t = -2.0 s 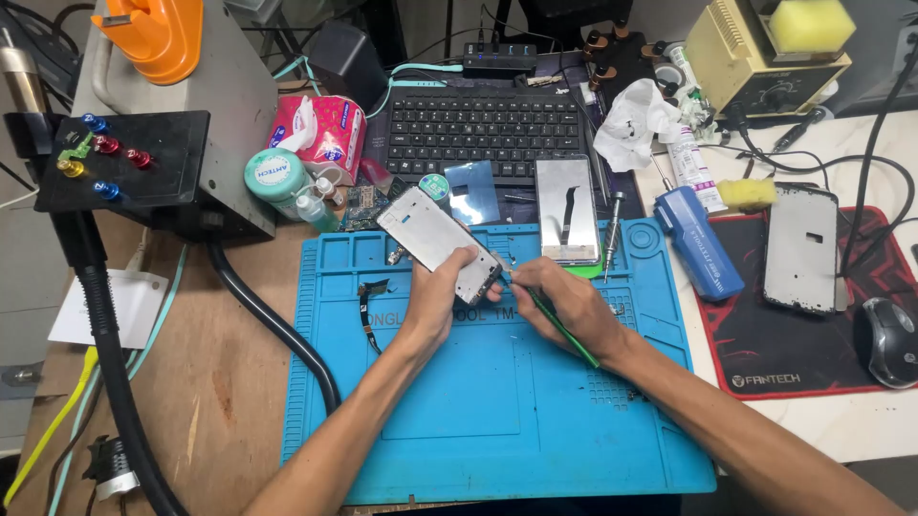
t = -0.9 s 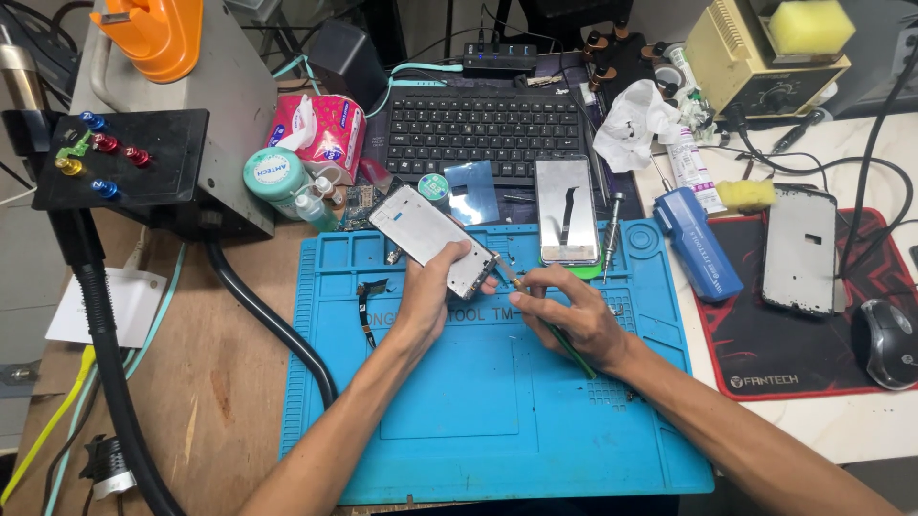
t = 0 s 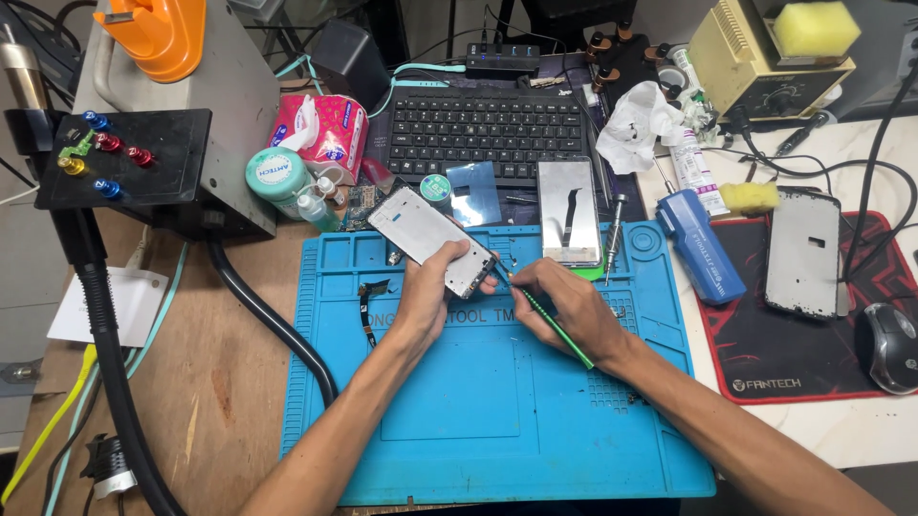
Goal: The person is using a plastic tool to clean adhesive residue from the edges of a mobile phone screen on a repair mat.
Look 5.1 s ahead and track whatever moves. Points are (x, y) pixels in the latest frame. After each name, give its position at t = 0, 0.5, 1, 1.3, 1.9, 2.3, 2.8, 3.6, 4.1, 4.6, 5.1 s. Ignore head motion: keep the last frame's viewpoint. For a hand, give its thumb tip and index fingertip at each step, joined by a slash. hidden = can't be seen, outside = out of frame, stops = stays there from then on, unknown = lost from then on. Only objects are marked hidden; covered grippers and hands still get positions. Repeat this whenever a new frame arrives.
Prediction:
right hand: (513, 292)/(509, 284) (511, 296)/(511, 299) (512, 297)/(514, 300) (514, 295)/(517, 299) (509, 294)/(513, 297) (510, 295)/(519, 301) (508, 294)/(511, 295) stops

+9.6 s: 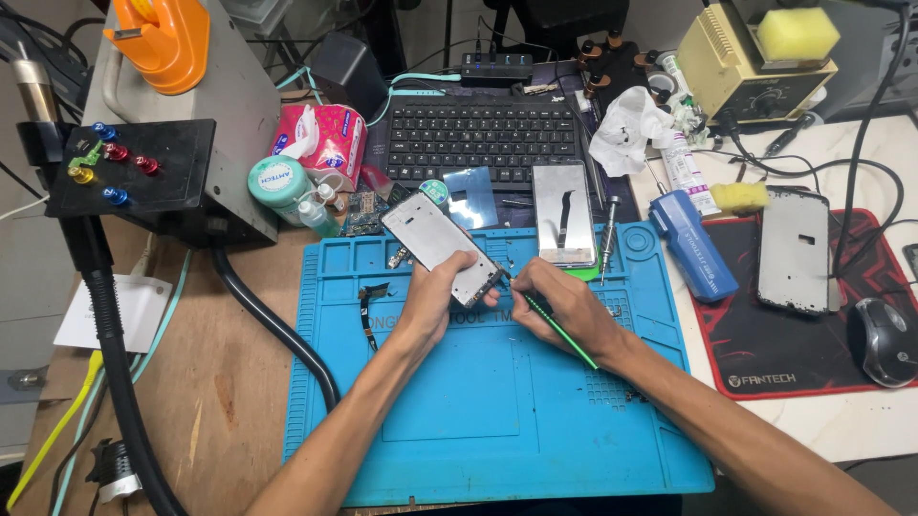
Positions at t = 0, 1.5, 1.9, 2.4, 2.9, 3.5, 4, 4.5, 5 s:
silver phone screen frame: (440, 248) (436, 250) (444, 253) (442, 253) (442, 254) (449, 258) (445, 254) (455, 241) (487, 215)
green-handled scraping tool: (549, 320) (547, 319) (540, 313) (543, 316) (542, 315) (554, 325) (555, 324) (564, 313) (594, 303)
left hand: (490, 250)/(468, 239) (482, 244)/(462, 234) (487, 259)/(472, 247) (482, 255)/(465, 244) (483, 259)/(469, 248) (497, 257)/(476, 245) (496, 256)/(480, 246) (507, 246)/(491, 233) (561, 217)/(542, 201)
right hand: (512, 292)/(518, 292) (511, 294)/(513, 294) (508, 290)/(510, 293) (510, 290)/(512, 293) (508, 291)/(511, 292) (513, 299)/(520, 301) (515, 295)/(519, 300) (518, 277)/(520, 279) (549, 262)/(551, 259)

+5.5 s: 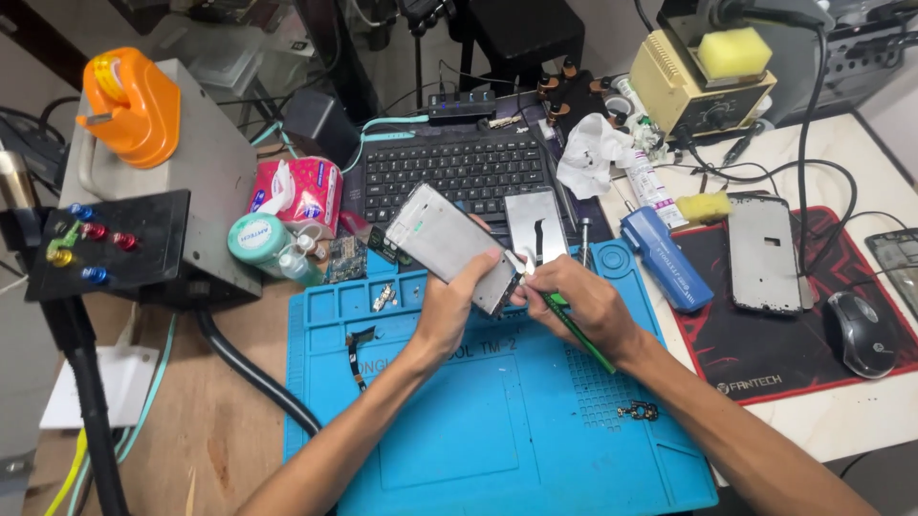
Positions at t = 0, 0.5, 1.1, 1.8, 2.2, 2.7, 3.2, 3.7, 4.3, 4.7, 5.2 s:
silver phone screen frame: (453, 249) (454, 261) (447, 260) (458, 267) (461, 268) (458, 262) (438, 267) (430, 257) (451, 278) (380, 266) (384, 271)
green-handled scraping tool: (565, 317) (571, 335) (571, 340) (570, 339) (576, 328) (583, 299) (528, 289) (509, 288) (509, 299) (512, 296) (531, 305)
left hand: (506, 242)/(496, 232) (518, 255)/(509, 258) (515, 263)/(504, 261) (507, 262)/(508, 270) (523, 274)/(517, 278) (512, 268)/(519, 279) (472, 277)/(485, 294) (464, 263)/(466, 243) (467, 275)/(471, 260) (417, 255)/(441, 255) (408, 252)/(456, 253)
right hand: (523, 288)/(523, 288) (526, 309)/(533, 307) (527, 305)/(532, 304) (529, 303)/(532, 304) (535, 296)/(541, 296) (531, 269)/(524, 258) (481, 269)/(476, 268) (476, 258)/(478, 258) (479, 272)/(482, 271) (482, 271)/(489, 271) (505, 273)/(488, 265)

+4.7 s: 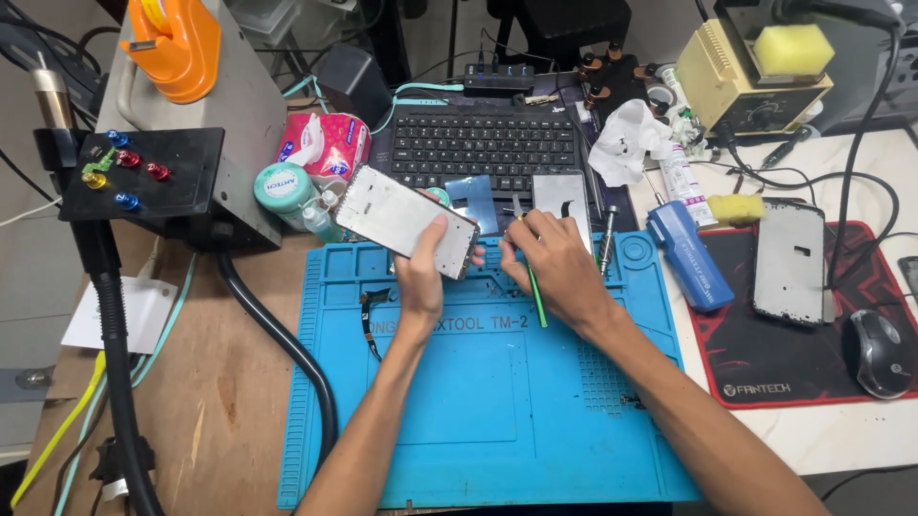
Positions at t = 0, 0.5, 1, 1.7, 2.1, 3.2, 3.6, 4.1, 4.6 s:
green-handled scraping tool: (531, 271) (550, 281) (532, 306) (530, 305) (527, 302) (526, 300) (518, 308) (521, 301) (520, 299)
left hand: (444, 216)/(467, 220) (437, 211)/(483, 219) (450, 218)/(485, 234) (451, 221)/(468, 232) (463, 228)/(467, 232) (461, 225)/(445, 209) (460, 210)/(435, 194) (442, 215)/(437, 204) (471, 218)/(445, 205)
right hand: (504, 243)/(510, 245) (528, 245)/(511, 237) (497, 278)/(496, 270) (493, 278)/(496, 278) (489, 272)/(491, 276) (489, 273)/(488, 274) (483, 281)/(484, 278) (492, 270)/(492, 265) (488, 269)/(488, 263)

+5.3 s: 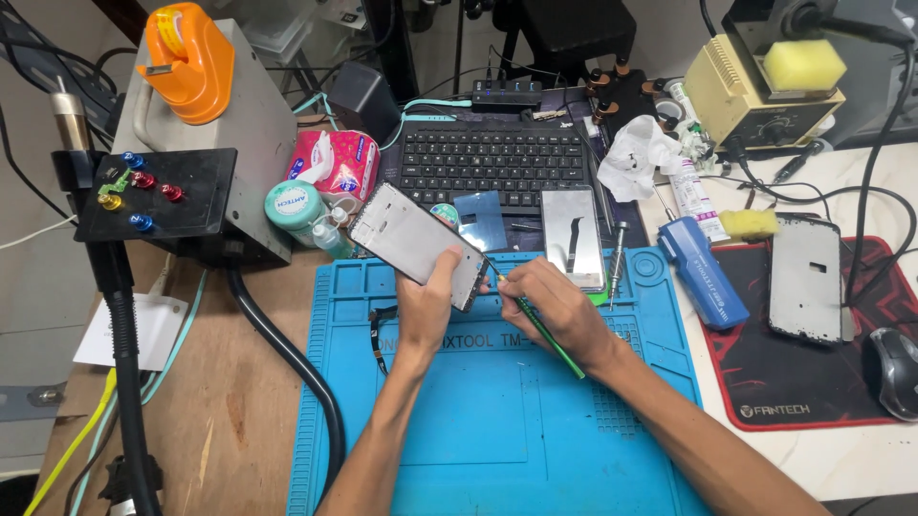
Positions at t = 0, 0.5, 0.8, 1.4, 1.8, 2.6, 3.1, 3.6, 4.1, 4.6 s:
left hand: (482, 247)/(459, 235) (469, 249)/(450, 231) (457, 245)/(443, 227) (476, 249)/(455, 237) (479, 252)/(460, 236) (479, 257)/(463, 237) (482, 251)/(460, 228) (483, 258)/(457, 234) stops

